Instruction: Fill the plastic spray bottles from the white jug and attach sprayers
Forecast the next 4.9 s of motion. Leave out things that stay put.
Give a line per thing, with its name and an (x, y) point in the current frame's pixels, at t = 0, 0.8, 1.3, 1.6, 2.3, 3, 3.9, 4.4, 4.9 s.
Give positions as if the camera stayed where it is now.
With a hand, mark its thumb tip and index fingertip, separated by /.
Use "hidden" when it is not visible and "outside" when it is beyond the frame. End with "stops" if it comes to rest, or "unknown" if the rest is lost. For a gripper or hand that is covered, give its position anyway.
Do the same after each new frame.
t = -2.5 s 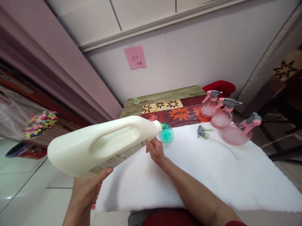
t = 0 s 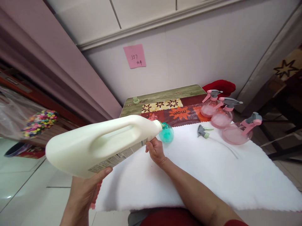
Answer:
right hand: (146, 142)/(145, 143) (146, 142)/(145, 144) (146, 142)/(146, 144) (133, 156)/(144, 154) (137, 164)/(136, 155) stops

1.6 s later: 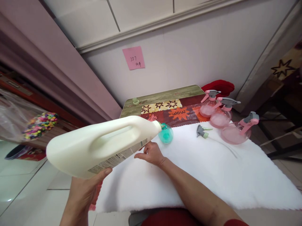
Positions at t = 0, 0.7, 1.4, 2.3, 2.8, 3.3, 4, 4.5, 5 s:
right hand: (133, 156)/(144, 154) (137, 165)/(136, 155) stops

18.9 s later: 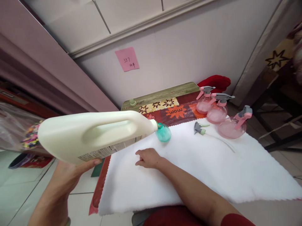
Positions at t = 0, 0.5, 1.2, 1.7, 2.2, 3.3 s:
large white plastic jug: (94, 136) (94, 136) (95, 134) (95, 133) hidden (95, 124)

